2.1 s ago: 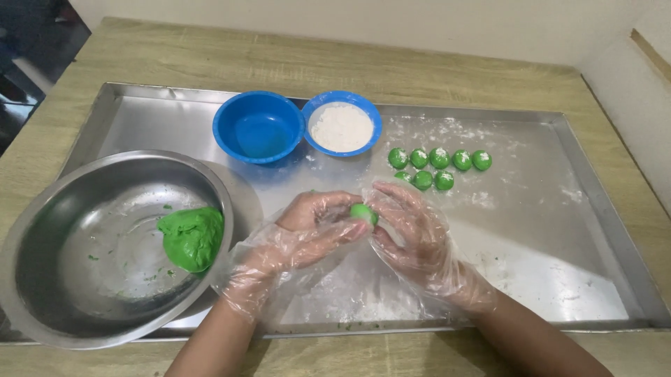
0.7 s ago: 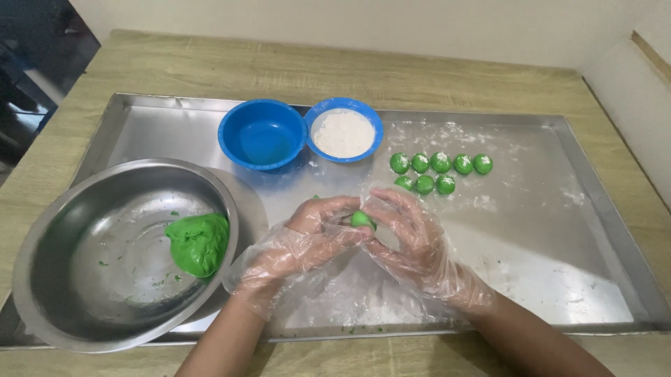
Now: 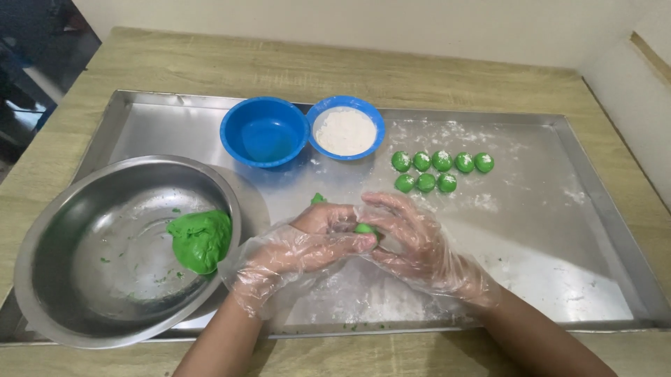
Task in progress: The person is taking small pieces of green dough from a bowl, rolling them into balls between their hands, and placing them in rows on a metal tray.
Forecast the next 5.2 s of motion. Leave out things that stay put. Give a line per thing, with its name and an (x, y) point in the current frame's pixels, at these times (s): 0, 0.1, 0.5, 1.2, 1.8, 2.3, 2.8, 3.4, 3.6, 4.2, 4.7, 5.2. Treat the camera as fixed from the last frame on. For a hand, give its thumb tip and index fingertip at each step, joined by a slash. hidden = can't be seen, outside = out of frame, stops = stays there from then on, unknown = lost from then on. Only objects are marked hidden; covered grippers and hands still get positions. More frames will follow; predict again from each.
left hand: (389, 239)/(390, 235) (386, 232)/(385, 228) (378, 248)/(378, 235) (378, 239)/(377, 232) (373, 242)/(368, 236) (371, 232)/(372, 217) (379, 225)/(380, 221) (373, 226)/(376, 212) (373, 220)/(380, 215) (381, 229)/(382, 211) (374, 235)/(376, 215) (352, 183)/(371, 200)
right hand: (360, 239)/(361, 220) (359, 241)/(365, 220) (360, 236)/(369, 213) (358, 239)/(367, 206) (365, 236)/(366, 211) stops

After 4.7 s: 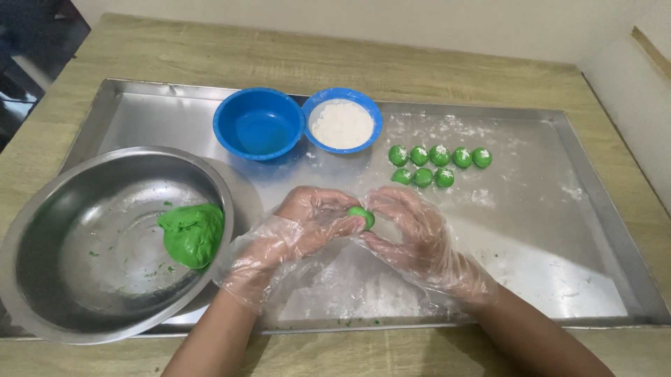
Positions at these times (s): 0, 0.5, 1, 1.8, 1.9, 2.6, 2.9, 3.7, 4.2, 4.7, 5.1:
small green dough ball: (361, 217) (363, 215) (366, 206) (371, 210) (373, 208) (375, 206) (376, 206) (368, 199) (367, 201) (365, 203) (375, 203)
left hand: (370, 228)/(373, 208) (348, 175)/(369, 193) (362, 200)/(374, 197) (364, 216)/(375, 201) (364, 215)/(374, 202) (377, 219)/(385, 191) (375, 219)/(379, 196) (367, 213)/(364, 200) (314, 223)/(313, 214) (317, 221)/(305, 216) (317, 224)/(305, 219)
right hand: (362, 227)/(370, 207) (362, 223)/(367, 204) (375, 219)/(381, 194) (367, 219)/(382, 190) (373, 219)/(385, 191) (386, 217)/(389, 197) (381, 219)/(388, 193) (379, 209)/(384, 178) (372, 222)/(364, 199) (364, 222)/(357, 182) (378, 218)/(365, 190)

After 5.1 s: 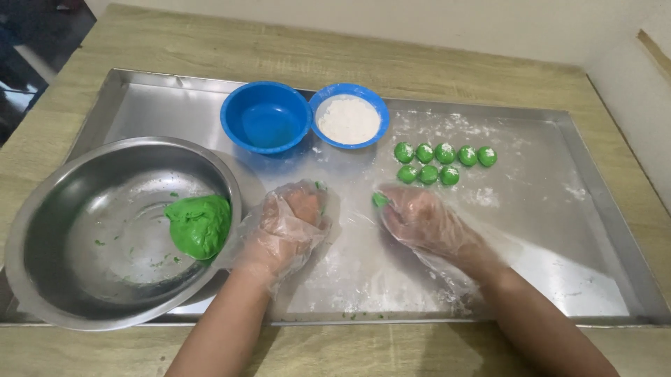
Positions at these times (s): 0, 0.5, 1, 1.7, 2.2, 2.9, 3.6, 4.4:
small green dough ball: (381, 199) (390, 206) (393, 205) (398, 198) (383, 219) (367, 251) (372, 227) (395, 225)
right hand: (384, 214)/(371, 186) (420, 199)/(384, 189) (422, 193)/(403, 189) (403, 196)/(391, 194) (397, 199)/(381, 193) (370, 236)/(354, 234) (373, 221)/(363, 215) (398, 189)/(387, 193)

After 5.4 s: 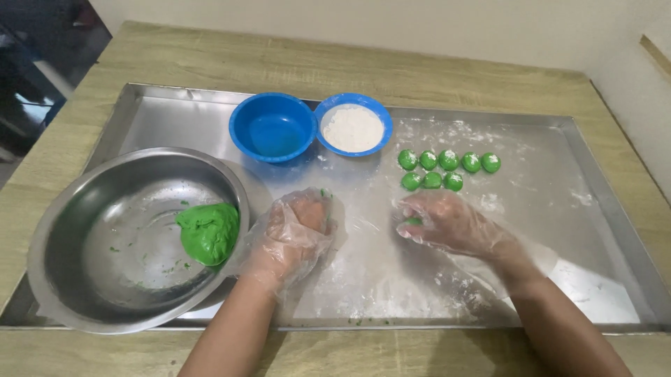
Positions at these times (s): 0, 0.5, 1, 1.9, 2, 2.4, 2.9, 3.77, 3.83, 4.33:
small green dough ball: (413, 221) (414, 236) (408, 281) (421, 229) (416, 224) (427, 229) (431, 221) (455, 176) (456, 178) (492, 180)
left hand: (324, 221)/(318, 222) (330, 218)/(322, 217) (331, 215)/(322, 217) (334, 221)/(328, 209) (334, 221)/(326, 214) (336, 221)/(327, 218) (334, 221)/(325, 216) (333, 223)/(325, 217) (335, 224)/(327, 212) (325, 229)/(323, 206)
right hand: (402, 227)/(406, 216) (415, 246)/(404, 226) (417, 260)/(406, 238) (432, 229)/(422, 214) (423, 207)/(416, 202) (435, 204)/(422, 209) (420, 230)/(422, 223) (454, 193)/(454, 157) (455, 191)/(455, 162) (484, 189)/(484, 167)

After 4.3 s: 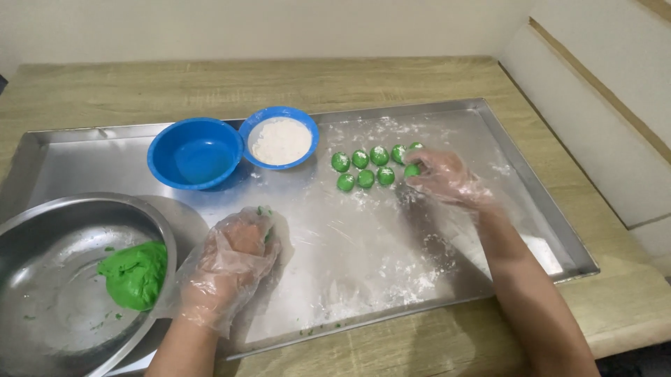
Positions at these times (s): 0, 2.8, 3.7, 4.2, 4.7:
right hand: (406, 181)/(402, 160) (414, 157)/(415, 180) (432, 182)/(436, 177) (423, 169)/(406, 161) (419, 165)/(423, 161)

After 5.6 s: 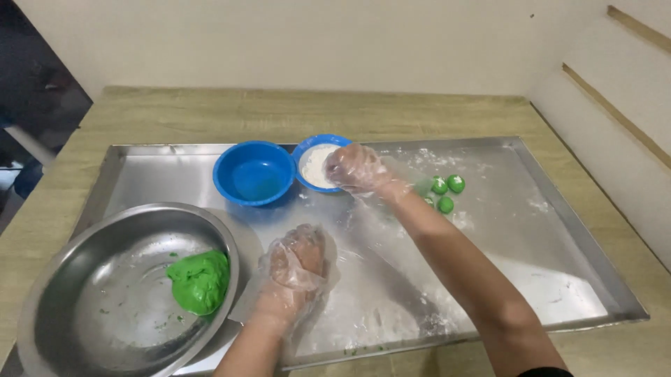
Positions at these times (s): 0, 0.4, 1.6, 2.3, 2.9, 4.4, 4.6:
left hand: (307, 253)/(314, 235) (317, 252)/(308, 237) (313, 260)/(311, 234) (324, 254)/(316, 229) (307, 249)/(303, 242) (359, 249)/(360, 212) (360, 254)/(354, 210)
right hand: (336, 176)/(331, 178) (315, 170)/(322, 170) (451, 195)/(449, 195) (367, 171)/(367, 169) (342, 168)/(345, 171) (361, 236)/(354, 208) (371, 229)/(364, 214)

